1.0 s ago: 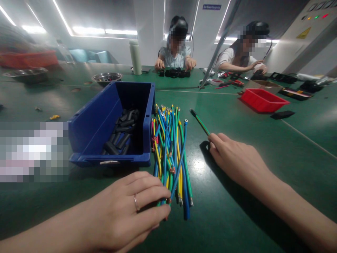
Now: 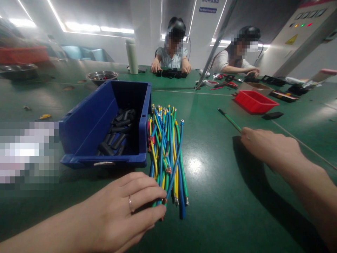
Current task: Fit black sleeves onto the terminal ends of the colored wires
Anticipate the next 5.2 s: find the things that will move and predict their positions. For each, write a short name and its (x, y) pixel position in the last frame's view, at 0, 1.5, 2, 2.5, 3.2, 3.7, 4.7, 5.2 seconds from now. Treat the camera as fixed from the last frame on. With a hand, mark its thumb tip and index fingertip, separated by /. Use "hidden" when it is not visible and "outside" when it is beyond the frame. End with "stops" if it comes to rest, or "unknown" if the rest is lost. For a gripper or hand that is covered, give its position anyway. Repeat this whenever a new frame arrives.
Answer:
green wire with black sleeve: (249, 138) (256, 138) stops
blue wire with ring terminal: (177, 160) (177, 160) (177, 160) (182, 159) (184, 149) (187, 128) (135, 179) (130, 184)
left hand: (150, 218)/(166, 211) (154, 217)/(164, 211) (156, 216)/(165, 211) (154, 217)/(167, 209) (154, 219)/(167, 211) (153, 220)/(166, 214) (141, 182)/(161, 182) (143, 187)/(159, 187)
right hand: (244, 135)/(245, 143) (196, 160)/(190, 163) (175, 202)/(167, 190) (170, 212)/(172, 186) (179, 170)/(187, 168) (186, 160)/(187, 139) (178, 188)/(177, 193) (180, 195)/(167, 185)

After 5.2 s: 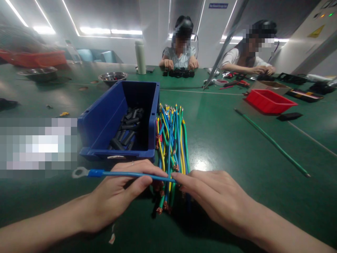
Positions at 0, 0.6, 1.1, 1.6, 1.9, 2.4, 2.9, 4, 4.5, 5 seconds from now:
blue wire with ring terminal: (141, 176) (149, 187) (164, 179) (176, 180) (179, 196) (188, 179) (194, 179) (202, 182) (210, 177) (211, 175)
left hand: (153, 179)/(168, 181) (158, 189)/(169, 192) (154, 185)/(172, 180) (155, 185)/(172, 181) (158, 195)/(171, 199) (154, 186)/(163, 194) (154, 183)/(160, 198) (151, 186)/(155, 198) (133, 144)/(136, 142) (139, 151)/(136, 150)
right hand: (188, 190)/(176, 180) (192, 193)/(178, 189) (192, 181)/(185, 175) (192, 182)/(183, 179) (187, 196)/(181, 195) (193, 182)/(186, 180) (195, 182)/(186, 180) (194, 185)/(189, 186) (199, 178)/(195, 177) (200, 177)/(197, 177)

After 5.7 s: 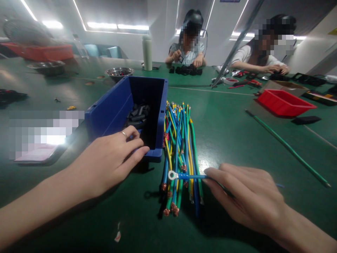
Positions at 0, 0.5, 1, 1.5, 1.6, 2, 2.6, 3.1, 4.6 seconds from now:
black sleeve: hidden hidden hidden (140, 151) (140, 150) (140, 150) (142, 150) (142, 151) (155, 170)
left hand: (146, 148)/(141, 154) (146, 150)/(144, 151) (143, 150)/(154, 146) (147, 154)/(150, 151) (148, 155)/(151, 148) (149, 155)/(151, 146) (149, 157)/(153, 146) (150, 157)/(154, 147) (158, 173)/(165, 160)
right hand: (210, 180)/(207, 179) (208, 178)/(206, 178) (209, 177)/(208, 178) (209, 176)/(207, 177) (209, 175)/(207, 176) (210, 177)/(207, 176) (209, 176)/(207, 175) (209, 175)/(208, 176) (203, 176)/(201, 177)

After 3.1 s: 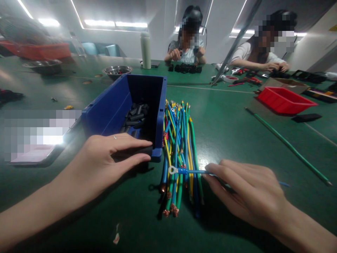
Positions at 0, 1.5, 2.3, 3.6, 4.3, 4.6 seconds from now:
blue wire with ring terminal: (226, 176) (220, 177) (220, 176) (216, 182) (214, 183) (213, 184)
black sleeve: (141, 150) (154, 170) (154, 171) (157, 175) (157, 178) (158, 180)
left hand: (149, 157)/(152, 147) (157, 173)/(164, 160) (157, 172)/(165, 165) (158, 176)/(167, 168) (161, 179)/(168, 171) (160, 180)/(168, 173)
right hand: (209, 174)/(208, 175) (204, 176)/(201, 176) (205, 175)/(202, 176) (202, 182)/(197, 181) (201, 184)/(198, 183) (201, 185)/(199, 185)

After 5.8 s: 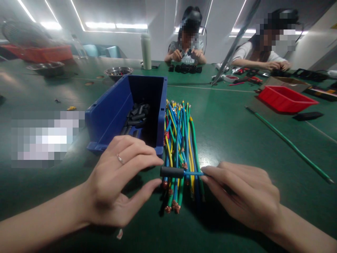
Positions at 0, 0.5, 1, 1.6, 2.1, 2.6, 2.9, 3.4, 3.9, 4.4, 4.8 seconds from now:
black sleeve: (172, 172) (173, 173) (176, 176) (177, 178) (178, 179) (179, 179) (180, 178) (178, 174) (178, 173) (177, 175) (177, 177)
left hand: (154, 172)/(160, 164) (155, 170)/(162, 167) (159, 173)/(165, 170) (160, 176)/(167, 173) (160, 177)/(168, 174) (160, 177)/(168, 173) (158, 176)/(165, 173) (156, 170)/(165, 173) (155, 168)/(165, 171) (157, 172)/(163, 169) (158, 173)/(164, 172)
right hand: (207, 175)/(203, 174) (205, 176)/(201, 174) (204, 177)/(199, 175) (203, 179)/(199, 177) (201, 180)/(197, 179) (202, 181)/(198, 178) (204, 180)/(200, 177) (203, 179)/(198, 174) (202, 178)/(196, 173) (204, 180)/(197, 178) (200, 182)/(195, 179)

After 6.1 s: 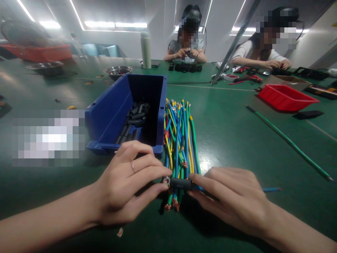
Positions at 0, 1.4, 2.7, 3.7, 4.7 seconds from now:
blue wire with ring terminal: (219, 188) (206, 181) (227, 151) (229, 171) (253, 141)
black sleeve: (181, 183) (167, 174) (195, 118) (209, 126) (226, 114)
left hand: (163, 178)/(170, 175) (144, 167)/(149, 180) (169, 209)/(180, 203) (171, 212)/(182, 204) (169, 213)/(180, 205)
right hand: (195, 188)/(191, 182) (207, 184)/(192, 178) (219, 151)/(231, 164) (226, 163)/(227, 166) (251, 141)/(251, 143)

